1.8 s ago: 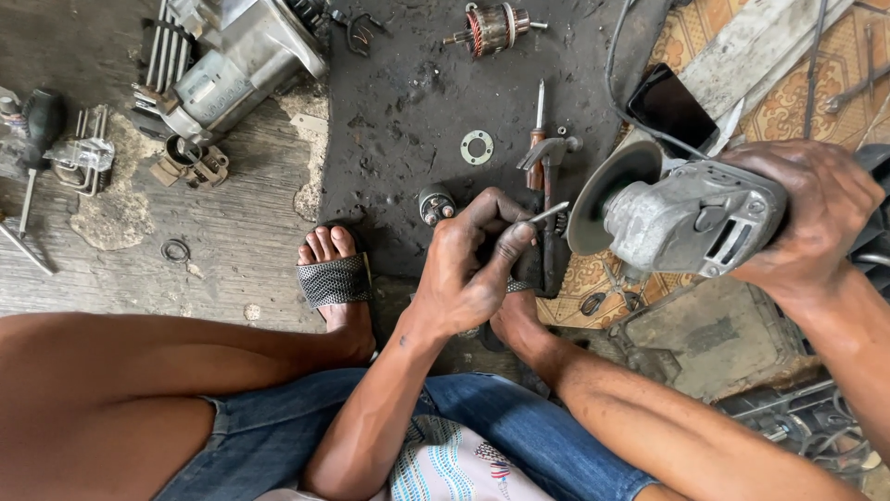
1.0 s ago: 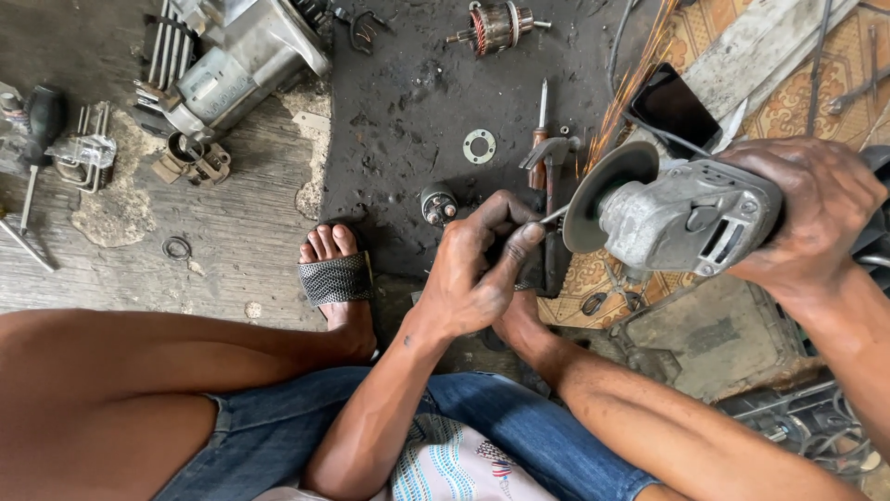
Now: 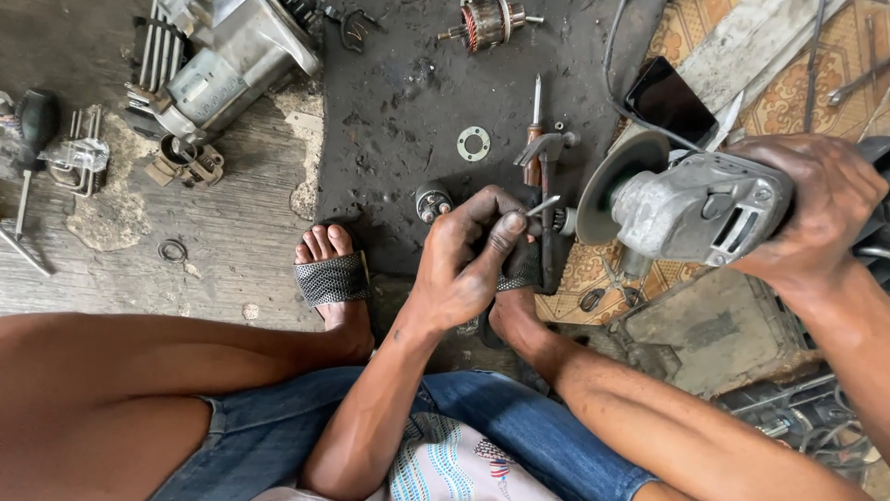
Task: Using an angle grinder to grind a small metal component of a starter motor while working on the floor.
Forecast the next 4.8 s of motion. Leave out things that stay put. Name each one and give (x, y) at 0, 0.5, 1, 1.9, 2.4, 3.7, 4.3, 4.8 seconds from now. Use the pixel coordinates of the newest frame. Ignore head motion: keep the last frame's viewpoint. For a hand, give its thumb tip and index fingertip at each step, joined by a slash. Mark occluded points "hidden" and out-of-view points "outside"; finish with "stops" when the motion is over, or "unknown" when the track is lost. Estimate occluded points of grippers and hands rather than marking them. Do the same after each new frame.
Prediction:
grey angle grinder: (688, 206) (669, 211) (668, 210) (680, 204) (668, 215) (668, 214) (718, 183) hidden
left hand: (519, 216)/(526, 235) (529, 219)/(525, 240) (524, 221)/(523, 241) (520, 218)/(521, 240) (530, 222)/(521, 240) (523, 223)/(533, 241) (492, 234)/(507, 257) (488, 225)/(508, 270)
right hand: (687, 219)/(750, 155) (683, 225)/(730, 153) (677, 220)/(726, 150) (676, 218)/(740, 152) (681, 214)/(725, 159) (684, 205)/(725, 154) (693, 191)/(754, 140) unknown

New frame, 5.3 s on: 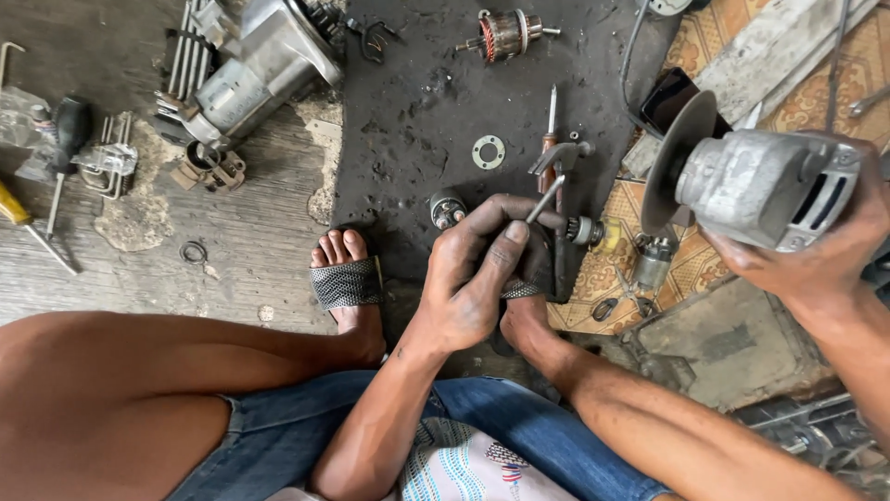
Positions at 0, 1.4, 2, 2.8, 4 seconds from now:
thin metal rod: (542, 203) (549, 216) stops
left hand: (523, 226)/(555, 227) (536, 238)/(526, 242) (537, 239)/(527, 242) (538, 236)/(528, 242) (536, 232)/(535, 246)

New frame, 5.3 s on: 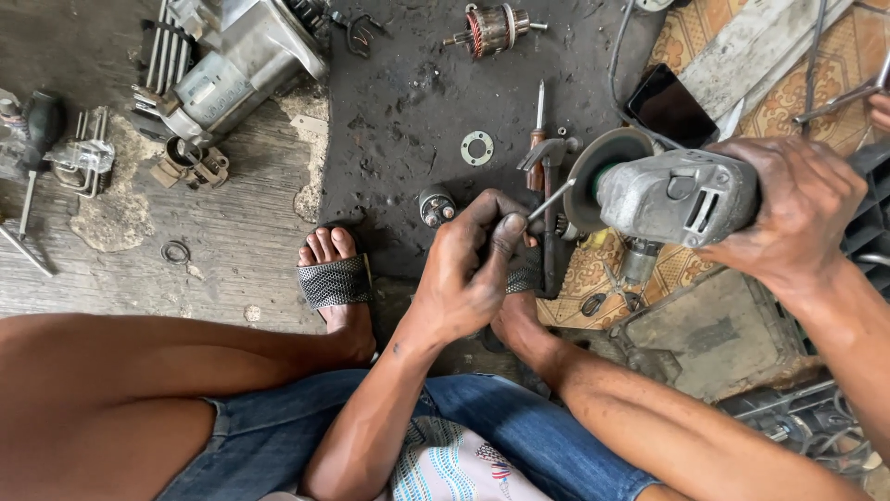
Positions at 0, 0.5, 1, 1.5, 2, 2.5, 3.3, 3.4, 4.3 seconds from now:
right hand: (660, 217)/(723, 149) (678, 227)/(744, 153) (665, 224)/(723, 153) (661, 226)/(718, 152) (662, 224)/(714, 152) (661, 223)/(713, 153) (667, 238)/(724, 159) (664, 240)/(721, 157) (661, 232)/(717, 153)

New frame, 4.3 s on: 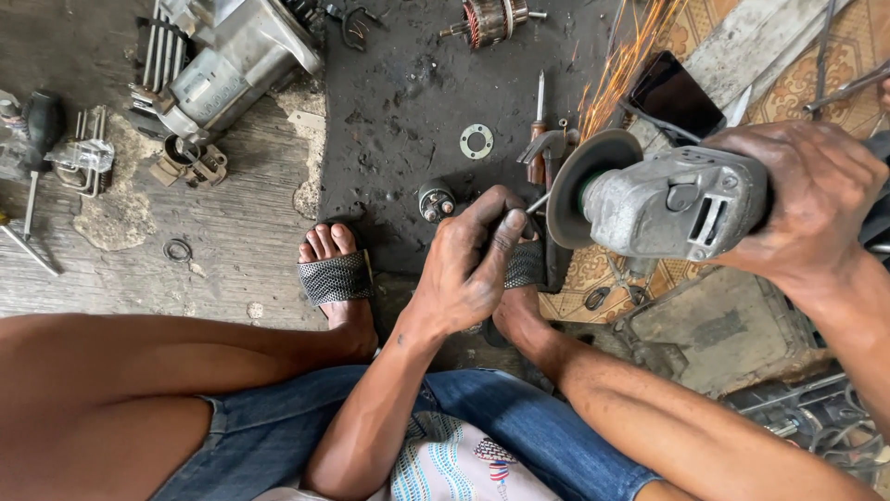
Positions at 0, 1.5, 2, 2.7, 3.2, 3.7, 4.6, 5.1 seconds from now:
grey angle grinder: (661, 200) (671, 201) (673, 204) (661, 206) (664, 196) (676, 204) (698, 190) (680, 180)
thin metal rod: (535, 205) (522, 191) (529, 194) (534, 205) (525, 194) (531, 198) (521, 217) (532, 203)
left hand: (520, 213)/(524, 238) (507, 206)/(509, 230) (509, 207)/(505, 233) (520, 214)/(516, 240) (502, 208)/(515, 230) (509, 207)/(523, 237) (496, 220)/(514, 247) (508, 206)/(512, 233)
right hand: (663, 225)/(722, 142) (668, 236)/(729, 144) (673, 223)/(730, 148) (676, 199)/(721, 145) (672, 227)/(728, 141) (686, 223)/(745, 145) (690, 212)/(758, 138) (681, 221)/(725, 163)

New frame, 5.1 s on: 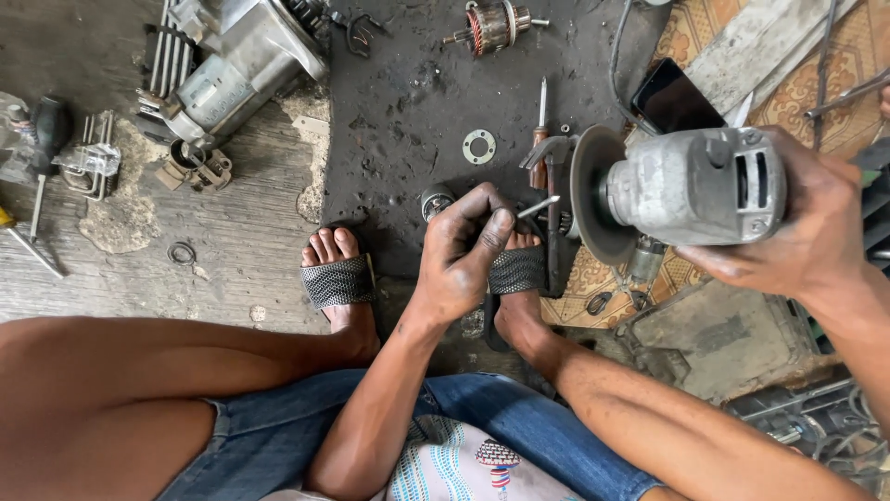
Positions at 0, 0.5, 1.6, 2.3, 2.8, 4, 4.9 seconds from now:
grey angle grinder: (681, 186) (680, 178) (673, 185) (684, 173) (686, 174) (665, 206) (694, 198)
left hand: (511, 212)/(514, 239) (511, 212)/(513, 238) (513, 214)/(509, 229) (516, 216)/(502, 229) (513, 217)/(499, 231) (524, 226)/(510, 230) (516, 221)/(494, 232)
right hand: (683, 227)/(726, 170) (680, 229)/(728, 146) (687, 238)/(725, 141) (688, 220)/(741, 138) (691, 214)/(744, 139) (671, 226)/(727, 147) (705, 232)/(754, 155)

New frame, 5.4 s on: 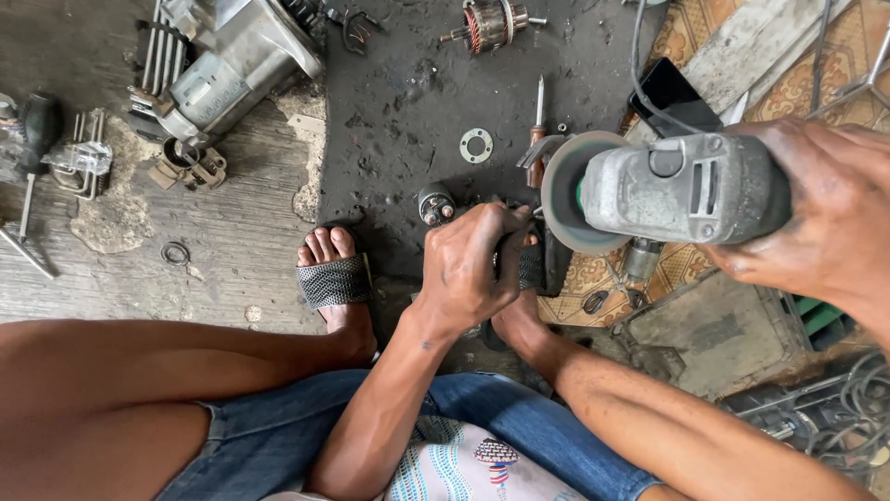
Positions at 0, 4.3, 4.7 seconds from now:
grey angle grinder: (667, 188) hidden (683, 223)
left hand: (515, 223)/(514, 237) (515, 201)/(541, 244) (533, 218)/(538, 256)

